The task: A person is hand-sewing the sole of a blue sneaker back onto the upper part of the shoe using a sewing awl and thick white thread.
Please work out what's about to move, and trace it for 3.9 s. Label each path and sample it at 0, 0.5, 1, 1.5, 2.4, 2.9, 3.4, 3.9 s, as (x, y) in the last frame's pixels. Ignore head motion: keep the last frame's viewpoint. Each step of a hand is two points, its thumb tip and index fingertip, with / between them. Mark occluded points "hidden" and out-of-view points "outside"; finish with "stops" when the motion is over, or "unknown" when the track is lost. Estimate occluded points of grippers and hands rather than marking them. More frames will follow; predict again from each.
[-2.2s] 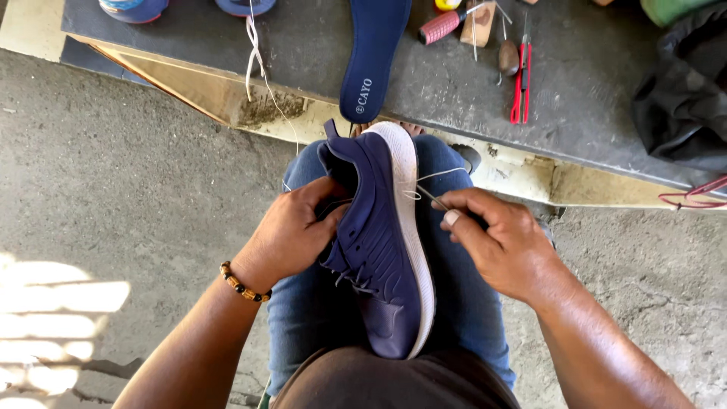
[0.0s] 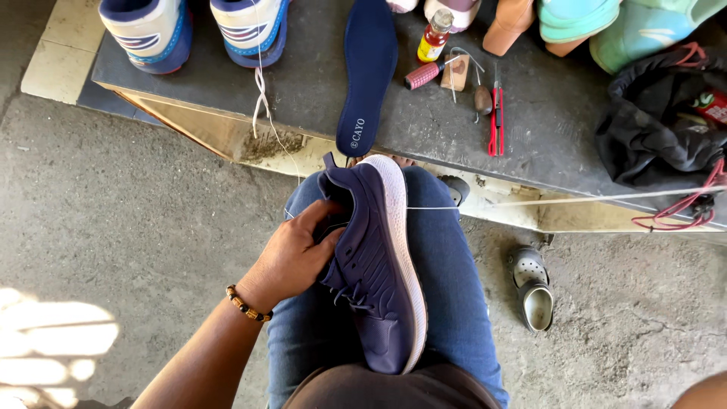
sewing awl with dark handle: hidden (456, 248) (416, 229) (457, 238) (412, 231) (391, 226) (399, 221) hidden
thick white thread: (477, 206) (423, 226) (403, 217) (420, 202) (420, 202) (420, 202) (420, 202) (330, 219)
left hand: (339, 233)/(346, 215) (305, 229)/(298, 249) (298, 215)/(271, 227) (379, 236)/(358, 215) (358, 243)/(366, 230) (357, 244)/(360, 234) (362, 230)/(354, 218) (293, 230)/(302, 228)

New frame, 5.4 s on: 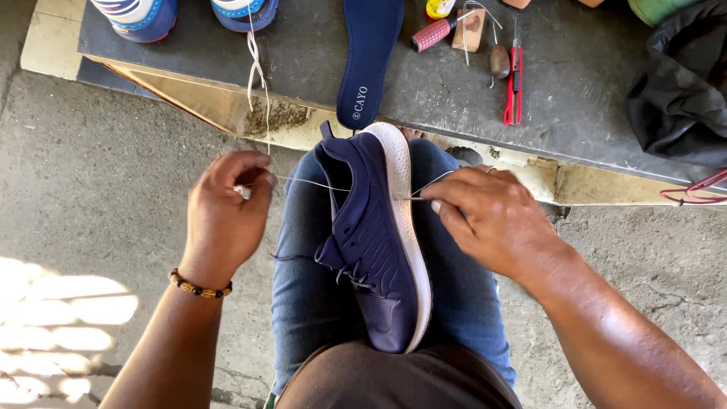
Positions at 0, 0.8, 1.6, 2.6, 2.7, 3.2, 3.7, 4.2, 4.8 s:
sewing awl with dark handle: (429, 200) (441, 217) (440, 230) (445, 226) (445, 226) (434, 221) stops
thick white thread: (318, 184) (430, 188) (420, 209) (421, 207) (421, 207) (404, 202) stops
left hand: (269, 178)/(269, 161) (335, 201)/(332, 173) (338, 202)/(332, 173) (342, 207)/(330, 177) (342, 207)/(330, 177) (345, 200)/(348, 175) (375, 238)/(379, 214) stops
right hand: (435, 202)/(423, 195) (436, 221)/(426, 212) (433, 232)/(420, 226) (418, 227)/(413, 225) (417, 229)/(412, 224) (427, 228)/(412, 204) stops

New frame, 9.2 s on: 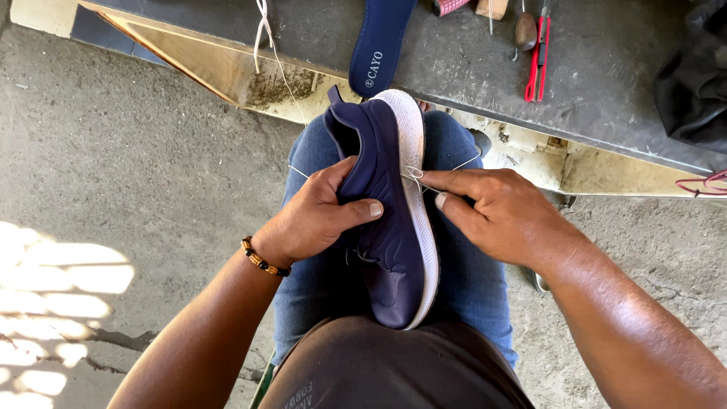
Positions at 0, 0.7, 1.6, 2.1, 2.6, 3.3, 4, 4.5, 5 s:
navy sneaker with white sole: (389, 210) (391, 215) (387, 212) (388, 212) (391, 211) (391, 212) (388, 211) (382, 224) (382, 222)
sewing awl with dark handle: (438, 193) (431, 192) (441, 194) (470, 174) (455, 191) (455, 174) (444, 188) (453, 196) (439, 184)
thick white thread: (415, 174) (414, 180) (414, 176) (432, 159) (432, 159) (431, 159) (419, 171) (430, 171) (411, 167)
right hand: (445, 199)/(420, 179) (443, 198)/(416, 183) (445, 199)/(422, 179) (473, 190)/(458, 158) (456, 201)/(434, 173) (462, 179)/(444, 164) (459, 191)/(437, 192) (461, 201)/(445, 188) (436, 185)/(424, 176)

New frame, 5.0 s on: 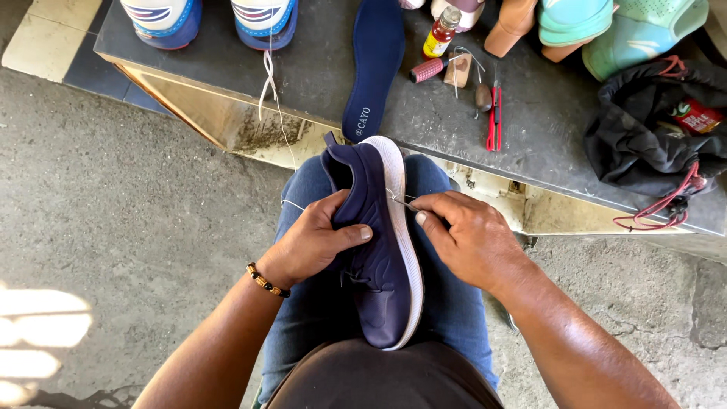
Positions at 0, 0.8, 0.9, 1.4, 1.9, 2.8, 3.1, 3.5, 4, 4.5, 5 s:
sewing awl with dark handle: (423, 211) (433, 225) (434, 226) (436, 223) (517, 258) (527, 233) (426, 220) (434, 208) (443, 211) (425, 218) (502, 208)
thick white thread: (399, 197) (406, 204) (407, 205) (408, 204) (445, 199) (430, 261) (418, 199) (413, 201) (428, 197) (415, 203) (423, 188)
left hand: (373, 233)/(373, 212) (372, 234)/(373, 214) (372, 234)/(373, 214) (373, 234)/(372, 215) (371, 225)/(369, 197) (481, 378)/(501, 344) (348, 195)/(345, 188) (353, 194)/(332, 216) (336, 208)/(342, 196) (291, 183)/(263, 195) (269, 166)/(253, 158)
right hand: (420, 212)/(410, 205) (438, 231)/(424, 224) (435, 232)/(420, 224) (439, 230)/(428, 225) (518, 243)/(498, 223) (509, 238)/(504, 230) (409, 225)/(416, 200) (422, 216)/(418, 216) (420, 212)/(425, 187) (391, 222)/(425, 225) (478, 216)/(480, 200)

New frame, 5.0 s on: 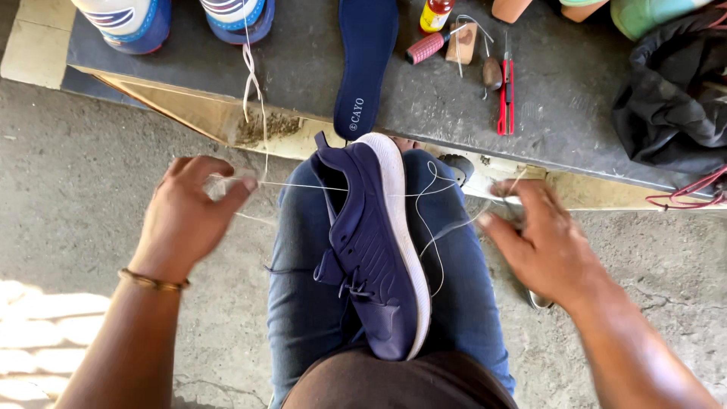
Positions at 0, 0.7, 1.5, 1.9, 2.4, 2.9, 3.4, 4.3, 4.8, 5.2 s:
sewing awl with dark handle: (510, 210) (434, 223) (386, 211) (397, 207) (411, 215) (425, 223) (428, 207) (423, 219) (427, 214) (480, 247)
thick white thread: (420, 194) (424, 189) (424, 189) (428, 261) (430, 263) (418, 194) (406, 199) (410, 209) (410, 208) (422, 203)
left hand: (254, 183)/(238, 175) (372, 233)/(365, 220) (370, 237)/(367, 231) (335, 210)/(333, 208) (345, 208)/(358, 199) (350, 208)/(359, 192) (262, 178)/(263, 165) (259, 180)/(261, 165) (247, 180)/(248, 167) (275, 184)/(274, 164)
right hand: (483, 221)/(485, 200) (425, 229)/(410, 205) (393, 219)/(403, 217) (405, 216)/(410, 208) (399, 215)/(411, 205) (412, 232)/(417, 217) (424, 213)/(413, 203) (427, 225)/(418, 217) (427, 219)/(418, 213) (478, 237)/(448, 232)

